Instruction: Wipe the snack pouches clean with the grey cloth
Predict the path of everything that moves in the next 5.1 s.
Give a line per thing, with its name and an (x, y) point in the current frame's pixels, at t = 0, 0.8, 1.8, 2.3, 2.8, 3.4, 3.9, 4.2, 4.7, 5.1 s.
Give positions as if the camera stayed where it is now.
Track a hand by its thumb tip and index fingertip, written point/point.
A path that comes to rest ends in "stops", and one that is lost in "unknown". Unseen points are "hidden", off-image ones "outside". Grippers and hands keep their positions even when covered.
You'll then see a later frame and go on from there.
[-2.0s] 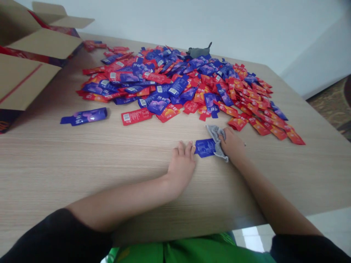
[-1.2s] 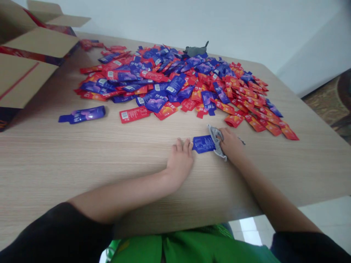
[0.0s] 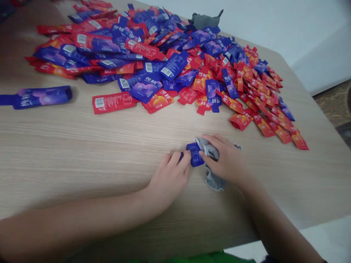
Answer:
light grey cloth: (212, 162) (207, 169) (215, 165) (217, 172) (225, 167) (219, 171) (223, 166) (214, 175) (233, 160) (222, 154)
purple snack pouch: (196, 154) (192, 157) (199, 152) (201, 153) (202, 154) (203, 153) (203, 154) (203, 153) (205, 153) (202, 146)
left hand: (183, 166)/(188, 157) (187, 173)/(190, 161) (187, 171)/(191, 156) (186, 171)/(190, 158) (187, 173)/(191, 159) (187, 173)/(191, 163) (187, 173)/(192, 163) (187, 173)/(191, 163) (191, 160)/(190, 152) (192, 152)/(193, 148)
right hand: (206, 152)/(201, 140) (198, 154)/(187, 148) (211, 147)/(207, 143) (214, 156)/(209, 153) (222, 153)/(220, 154) (219, 159)/(214, 156) (224, 158)/(220, 156) (209, 167)/(202, 165) (241, 152)/(239, 150) (224, 141)/(219, 127)

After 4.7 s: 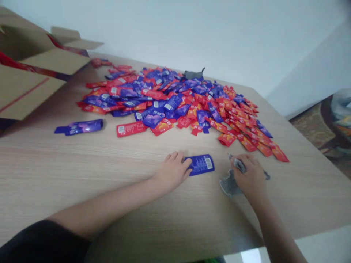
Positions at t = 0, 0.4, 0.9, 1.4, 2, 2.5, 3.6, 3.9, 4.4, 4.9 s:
light grey cloth: (233, 178) (222, 172) (222, 172) (222, 172) (222, 172) (222, 172) (222, 172) (222, 172) (228, 171) (191, 159)
purple snack pouch: (200, 164) (196, 159) (182, 132) (177, 88) (167, 81) hidden hidden hidden hidden hidden
purple snack pouch: hidden hidden hidden hidden hidden (170, 88) (190, 160) (191, 163) (193, 164) (198, 178)
left hand: (189, 171)/(188, 165) (189, 164)/(190, 161) (180, 133)/(177, 133) (170, 90)/(172, 92) (157, 81)/(160, 81) (160, 89)/(161, 84) (181, 175)/(181, 164) (184, 182)/(182, 170) (190, 184)/(192, 167) (188, 186)/(190, 176)
right hand: (228, 163)/(228, 162) (212, 154)/(209, 144) (193, 125)/(198, 134) (184, 88)/(179, 87) (186, 90)/(182, 87) unknown

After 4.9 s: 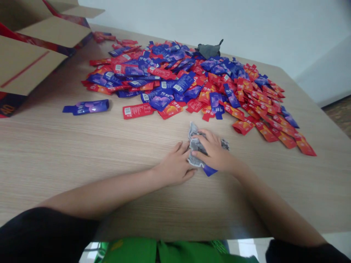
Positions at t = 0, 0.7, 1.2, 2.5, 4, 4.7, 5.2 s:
light grey cloth: (199, 146) (223, 141) (220, 138) (211, 143) (216, 139) (215, 140) (211, 142)
purple snack pouch: (207, 166) (202, 156) (197, 154) (197, 154) (204, 148) (206, 154) (203, 155)
left hand: (196, 172)/(199, 163) (201, 174)/(210, 159) (197, 175)/(200, 163) (200, 174)/(198, 152) (201, 170)/(193, 151) (199, 183)/(198, 161) (197, 180)/(198, 160)
right hand: (197, 149)/(194, 135) (218, 135)/(224, 126) (219, 134)/(218, 123) (207, 147)/(203, 146) (214, 140)/(211, 136) (214, 142)/(210, 135) (207, 147)/(206, 138)

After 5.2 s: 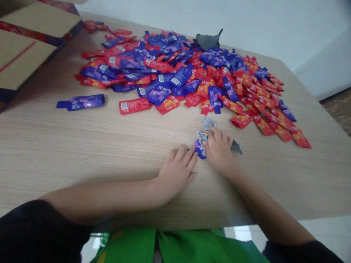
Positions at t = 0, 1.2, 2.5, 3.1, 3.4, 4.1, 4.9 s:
light grey cloth: (208, 136) (228, 134) (225, 134) (218, 122) (210, 127) (196, 137) (206, 141)
purple snack pouch: (200, 149) (207, 145) (205, 146) (194, 140) (185, 142) (192, 147) (192, 142)
left hand: (195, 173)/(196, 154) (194, 171)/(195, 153) (192, 166)/(193, 149) (189, 164)/(179, 145) (190, 163)/(180, 147) (190, 163)/(183, 144) (189, 163)/(184, 149)
right hand: (204, 141)/(204, 132) (224, 134)/(222, 126) (218, 137)/(216, 129) (218, 120)/(218, 110) unknown

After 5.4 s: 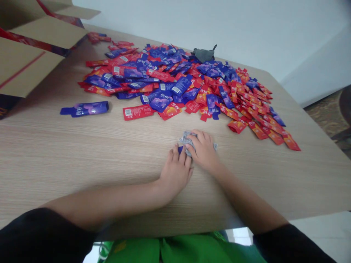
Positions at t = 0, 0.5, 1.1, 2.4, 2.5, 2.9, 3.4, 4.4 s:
light grey cloth: (191, 141) (203, 139) (196, 141) (206, 138) (192, 143) (216, 140) (196, 137) (212, 138)
purple snack pouch: (185, 148) (195, 146) (193, 149) (197, 146) (199, 145) (200, 145) (194, 147) (200, 146)
left hand: (192, 168)/(189, 153) (190, 164)/(191, 150) (189, 163)/(188, 153) (188, 162)/(189, 149) (188, 162)/(188, 149) (185, 161)/(188, 149) stops
right hand: (189, 144)/(188, 138) (207, 142)/(203, 133) (199, 147)/(194, 137) (209, 143)/(200, 132) (199, 147)/(190, 137) (218, 145)/(214, 134) (197, 143)/(191, 134) (213, 144)/(209, 132)

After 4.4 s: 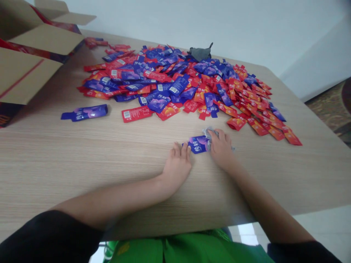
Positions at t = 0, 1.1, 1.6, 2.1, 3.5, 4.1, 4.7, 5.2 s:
light grey cloth: (211, 136) (229, 132) (232, 135) (224, 138) (197, 135) (194, 140) (201, 138) (211, 137)
purple snack pouch: (199, 145) (202, 145) (205, 142) (205, 148) (199, 150) (199, 144) (194, 144) (200, 145)
left hand: (184, 159)/(189, 148) (193, 143)/(187, 136) (192, 146)/(193, 146) (187, 159)/(190, 151) (188, 158)/(190, 151) (190, 161)/(191, 151) (190, 160)/(189, 146) (192, 161)/(189, 145)
right hand: (212, 142)/(208, 131) (233, 133)/(231, 121) (234, 134)/(230, 125) (228, 137)/(222, 130) (197, 139)/(189, 139) (196, 141)/(189, 136) (202, 146)/(196, 137) (214, 139)/(209, 128)

